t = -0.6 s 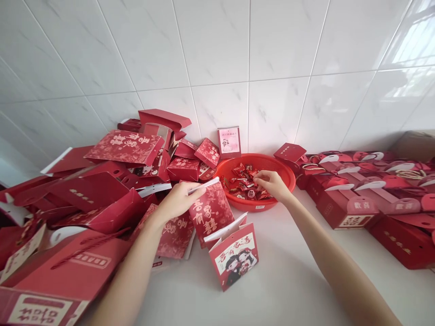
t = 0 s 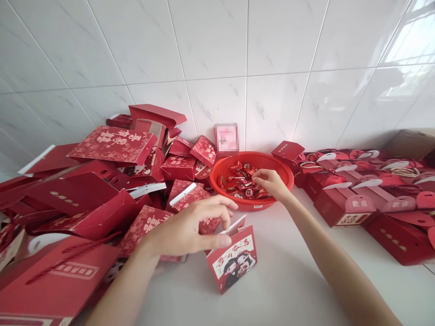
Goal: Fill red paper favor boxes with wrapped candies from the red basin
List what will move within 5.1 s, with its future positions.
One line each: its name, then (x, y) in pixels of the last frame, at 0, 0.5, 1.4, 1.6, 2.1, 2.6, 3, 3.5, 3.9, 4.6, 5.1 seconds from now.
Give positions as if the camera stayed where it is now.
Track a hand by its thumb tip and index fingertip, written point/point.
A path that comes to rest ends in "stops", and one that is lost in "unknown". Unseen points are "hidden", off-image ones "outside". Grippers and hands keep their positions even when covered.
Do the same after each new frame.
red favor box with cartoon couple: (232, 259) (224, 246) (231, 247) (231, 247) (236, 231) stops
handful of red wrapped candies: hidden hidden hidden hidden hidden (231, 172) (220, 167) (218, 174) (221, 174) stops
left hand: (231, 234)/(222, 234) (221, 207)/(230, 218) (235, 223)/(242, 216) (234, 221)/(243, 215) (232, 205)/(243, 204) (234, 165)/(234, 165) (228, 173)/(225, 173) (229, 177)/(225, 177) (229, 175)/(224, 168) (233, 180)/(229, 174) (233, 180)/(229, 174)
right hand: (253, 178)/(253, 181) (256, 174)/(256, 175) (251, 180)/(247, 169) (250, 180)/(247, 174) (248, 161)/(248, 164) (239, 179)/(232, 179) (256, 179)/(254, 178) (253, 186)/(252, 181) (233, 173)/(238, 168) (254, 183)/(248, 179) (265, 195)/(259, 191)

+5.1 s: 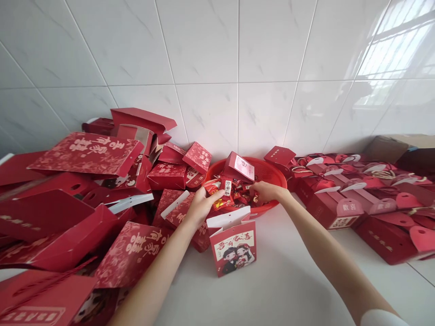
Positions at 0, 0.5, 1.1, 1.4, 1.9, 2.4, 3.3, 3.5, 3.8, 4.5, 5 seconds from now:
handful of red wrapped candies: (216, 186) (217, 187) (224, 182) (225, 183) (225, 181) (231, 179) (251, 211) (245, 212) (245, 214) (249, 210) (248, 220)
left hand: (229, 190)/(223, 182) (228, 191)/(223, 183) (227, 188)/(223, 173) (229, 188)/(226, 175) (214, 179)/(209, 174) (214, 178)/(214, 172) (238, 242)/(240, 225) (238, 242)/(237, 229) (239, 242)/(239, 228) (241, 242)/(244, 226) (240, 244)/(243, 218)
right hand: (260, 203)/(254, 199) (248, 183)/(247, 178) (231, 184)/(230, 178) (233, 187)/(234, 177) (241, 183)/(242, 177) (247, 179)/(246, 170) (253, 218)/(248, 205) (243, 220)/(236, 210) (244, 219)/(236, 208) (241, 216)/(233, 207) (245, 226)/(238, 222)

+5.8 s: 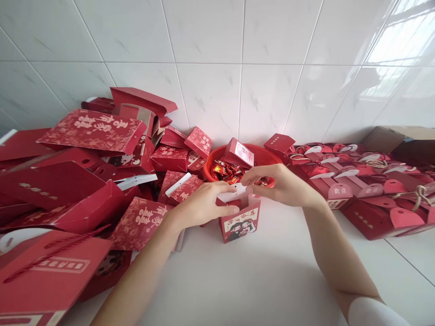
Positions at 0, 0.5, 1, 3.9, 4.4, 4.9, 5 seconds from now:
red favor box with cartoon couple: (240, 217) (240, 215) (249, 220) hidden hidden hidden hidden
red favor box with pink panel: (240, 154) (240, 154) (240, 154) (235, 146) (243, 167) (244, 195) (241, 199)
left hand: (241, 210)/(241, 192) (232, 197)/(243, 189) (243, 197)/(246, 199) (231, 191)/(236, 186) (247, 191)/(246, 163) (235, 175)/(241, 181) (237, 174)/(243, 184)
right hand: (246, 194)/(238, 194) (254, 203)/(248, 179) (262, 198)/(258, 196) (239, 138)/(248, 138) (244, 175)/(243, 178) (256, 179)/(257, 179) (253, 185)/(258, 193)

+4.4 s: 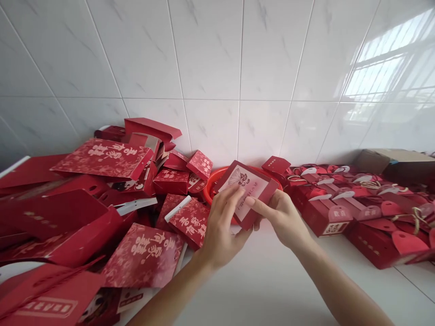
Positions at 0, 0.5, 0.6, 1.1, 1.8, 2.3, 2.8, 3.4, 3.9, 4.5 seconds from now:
red favor box with pink panel: (245, 193) (246, 221) (243, 225) (240, 241) (241, 254) (241, 255) stops
left hand: (249, 216)/(248, 189) (238, 200)/(243, 205) (239, 200)/(245, 209) (241, 211)/(219, 223) (239, 219)/(237, 231) (241, 220)/(242, 228) (242, 220)/(244, 224) (230, 187)/(229, 190) (228, 189)/(226, 191) (227, 190)/(226, 191)
right hand: (246, 201)/(246, 204) (257, 205)/(258, 204) (255, 210)/(260, 218) (253, 214)/(269, 225) (245, 195)/(243, 189) (242, 196)/(244, 193) (248, 210)/(249, 201) (237, 187)/(232, 181) (241, 198)/(232, 187) unknown

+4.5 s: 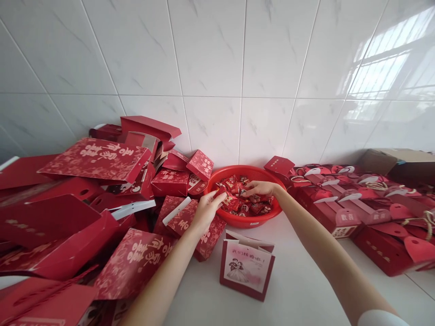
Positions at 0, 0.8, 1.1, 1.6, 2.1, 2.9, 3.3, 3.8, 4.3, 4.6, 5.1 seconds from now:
red favor box with pink panel: (247, 266) (247, 266) (247, 266) (247, 266) (247, 266) (252, 257) (246, 241) stops
handful of red wrapped candies: (220, 191) (221, 193) (221, 194) (220, 194) (237, 193) (264, 217) (263, 211) (257, 213) (252, 199) (250, 200) (248, 206)
left hand: (230, 192)/(228, 193) (224, 191)/(219, 193) (223, 190)/(219, 193) (224, 191)/(219, 193) (229, 191)/(226, 193) (249, 229)/(250, 232) (246, 236)/(244, 213) (249, 237)/(245, 211) stops

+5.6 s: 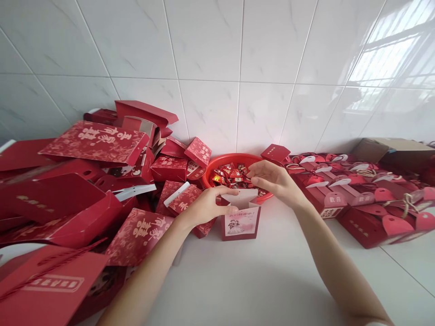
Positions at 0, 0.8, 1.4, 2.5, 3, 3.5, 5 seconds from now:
red floral favor box with white flap: (187, 201) (187, 201) (187, 201) (187, 201) (187, 201) (196, 210) (225, 214)
left hand: (242, 209)/(242, 194) (232, 201)/(238, 194) (233, 201)/(237, 196) (233, 196)/(236, 193) (232, 196)/(235, 194) (184, 187)/(182, 188) (224, 193)/(228, 197)
right hand: (250, 181)/(248, 173) (250, 194)/(246, 200) (251, 197)/(248, 202) unknown

